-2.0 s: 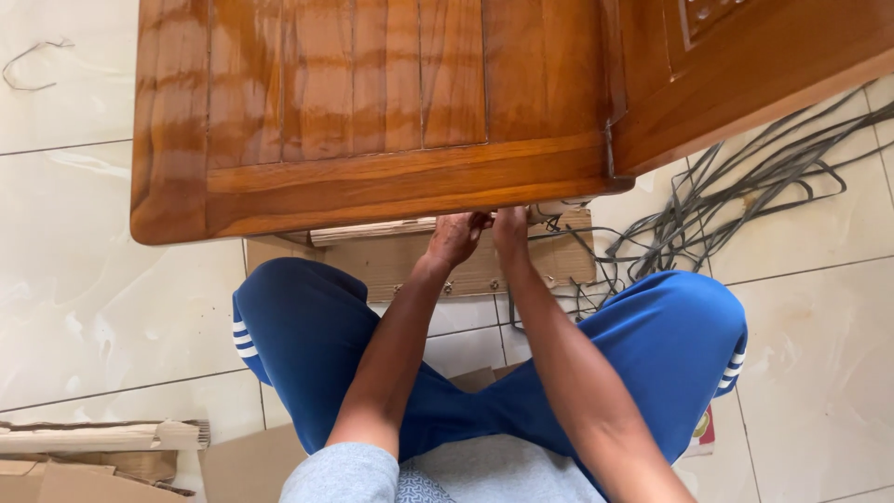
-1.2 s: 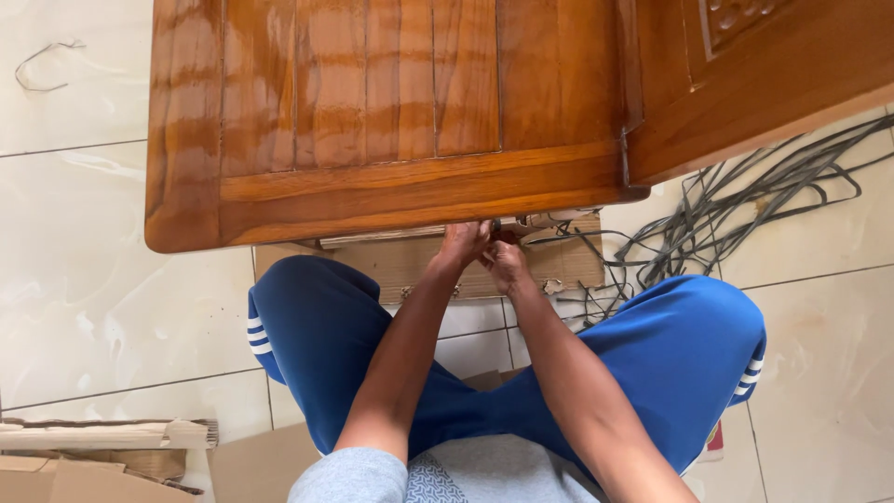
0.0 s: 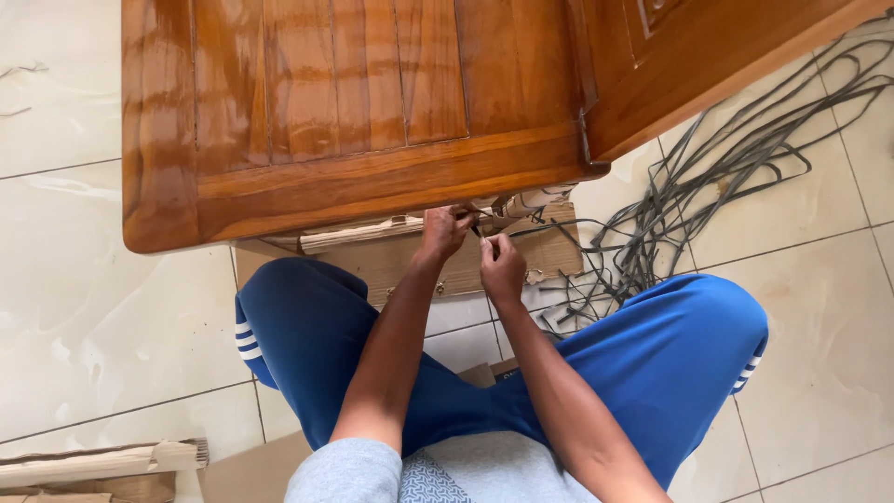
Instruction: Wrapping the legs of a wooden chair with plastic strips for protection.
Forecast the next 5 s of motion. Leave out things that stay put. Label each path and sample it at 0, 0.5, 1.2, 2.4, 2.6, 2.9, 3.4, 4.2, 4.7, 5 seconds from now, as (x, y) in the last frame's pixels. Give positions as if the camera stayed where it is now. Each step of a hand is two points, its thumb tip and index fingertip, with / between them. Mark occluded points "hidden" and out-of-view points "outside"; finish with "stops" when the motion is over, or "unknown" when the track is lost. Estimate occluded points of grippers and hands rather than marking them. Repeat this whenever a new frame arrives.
left hand: (476, 214)/(476, 210) (478, 217)/(481, 211) (474, 219)/(477, 214) (472, 214)/(474, 211) (470, 207)/(465, 203) (462, 202)/(446, 222) (464, 201)/(454, 206) (465, 220)/(472, 209) stops
right hand: (482, 239)/(487, 245) (472, 231)/(475, 227) (482, 220)/(486, 226) (479, 224)/(476, 220) (475, 225)/(475, 226) (474, 232)/(476, 234) (476, 234)/(473, 235) (470, 218)/(468, 217) (474, 217)/(477, 219) (474, 218)/(476, 217)

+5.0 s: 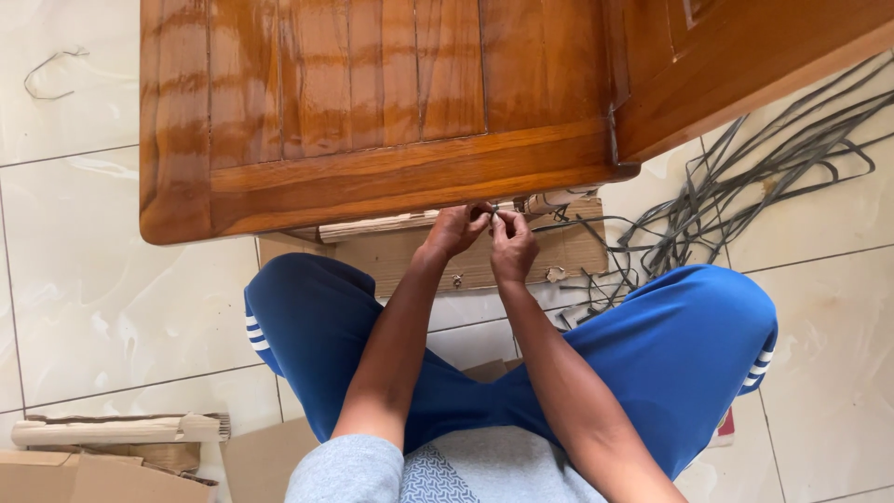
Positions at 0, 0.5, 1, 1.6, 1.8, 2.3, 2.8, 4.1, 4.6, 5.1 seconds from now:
short dark plastic strip: hidden hidden hidden hidden hidden hidden hidden (611, 296) (577, 292) (536, 283)
left hand: (488, 215)/(489, 207) (488, 216)/(488, 208) (485, 213)/(482, 205) (486, 215)/(488, 209) (486, 216)/(487, 210) (487, 213)/(487, 206) (482, 204)/(487, 199) (555, 303)/(549, 298) (557, 287)/(553, 284) (535, 264)/(529, 265)
right hand: (496, 215)/(499, 214) (492, 219)/(495, 215) (493, 219)/(491, 217) (493, 218)/(489, 215) (493, 218)/(490, 216) (495, 232)/(495, 234) (487, 255)/(486, 257) (618, 300)/(632, 295) (608, 285)/(609, 273) (538, 290)/(539, 286)

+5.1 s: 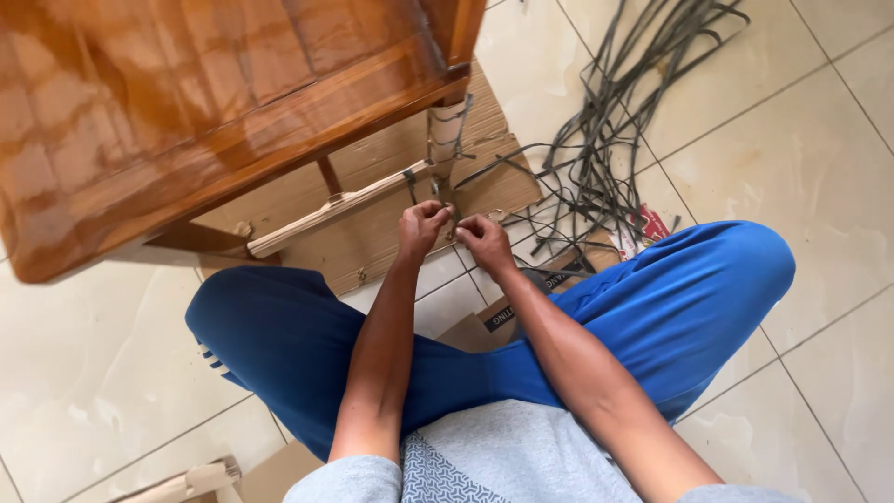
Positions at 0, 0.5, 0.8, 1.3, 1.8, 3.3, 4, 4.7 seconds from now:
short dark plastic strip: (455, 224) (405, 233) (401, 222) (382, 215) (391, 221) (385, 224) (350, 178) (359, 169)
left hand: (448, 207)/(446, 210) (379, 197)/(380, 196) (384, 205)/(384, 203) (365, 190)/(363, 192) (337, 163)/(334, 165) (361, 168)/(350, 171) (342, 160)/(346, 165) (350, 166)/(353, 161)
right hand: (457, 230)/(459, 226) (414, 247)/(414, 242) (396, 217)/(390, 212) (384, 221)/(382, 221) (390, 219)/(393, 223) (379, 197)/(374, 195) (354, 180)/(358, 187) (361, 145)/(366, 160)

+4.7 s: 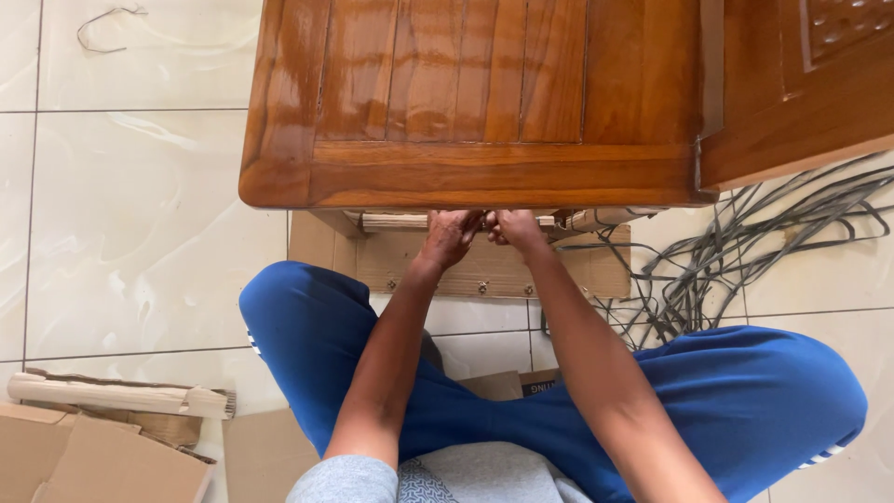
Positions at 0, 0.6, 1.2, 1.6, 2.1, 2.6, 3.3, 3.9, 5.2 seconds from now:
short dark plastic strip: (482, 222) (480, 230) (480, 236) (481, 249) (484, 243) (491, 238) (499, 235) (492, 240) (479, 238)
left hand: (479, 219)/(483, 215) (482, 219)/(478, 213) (482, 222)/(478, 218) (486, 218)/(486, 215) (488, 231)/(487, 228) (489, 243)/(488, 239) (488, 241)/(489, 240) (486, 238)/(488, 230) (477, 221)/(474, 221)
right hand: (494, 200)/(488, 214) (496, 243)/(486, 236) (480, 242)/(474, 233) (479, 252)/(478, 254) (488, 257)/(482, 250) (493, 252)/(497, 248) (498, 238)/(506, 241) (492, 244)/(495, 240) (489, 251)/(489, 253)

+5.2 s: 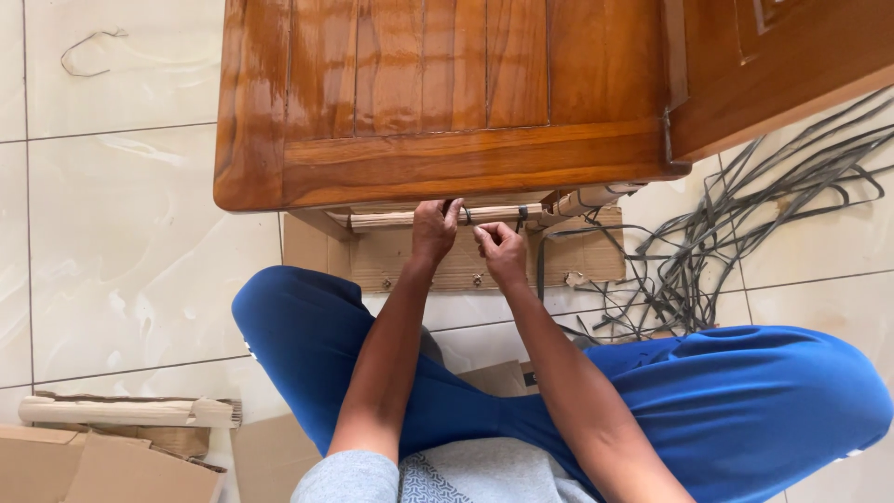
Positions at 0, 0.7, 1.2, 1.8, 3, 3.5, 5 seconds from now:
left hand: (461, 199)/(458, 200) (471, 212)/(466, 211) (472, 211)/(470, 209) (469, 218)/(471, 213) (469, 216)/(471, 212) (467, 219)/(468, 215) (461, 217)/(462, 211)

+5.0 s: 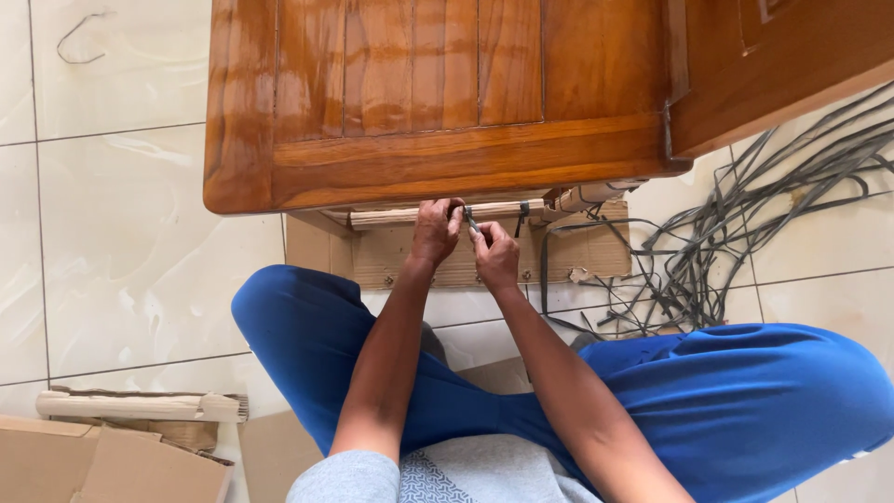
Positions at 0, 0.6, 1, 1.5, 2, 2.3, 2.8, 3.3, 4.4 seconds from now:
short dark plastic strip: (469, 219) (472, 223) (487, 227) stops
dark plastic strip: hidden hidden hidden hidden (612, 286) (616, 285) (601, 267) (562, 244) hidden
left hand: (459, 209)/(460, 203) (465, 209)/(466, 204) (497, 218)/(495, 210) (570, 269)/(570, 265) (574, 283)/(572, 281) (580, 284)/(580, 281) (605, 266)/(603, 261) (532, 201)/(535, 203) (362, 182)/(327, 180)
right hand: (473, 228)/(476, 231) (480, 249)/(483, 250) (507, 269)/(511, 270) (551, 284)/(555, 282) (617, 295)/(618, 292) (622, 297)/(621, 294) (602, 276)/(602, 272) (574, 248)/(573, 251) (618, 134)/(641, 121)

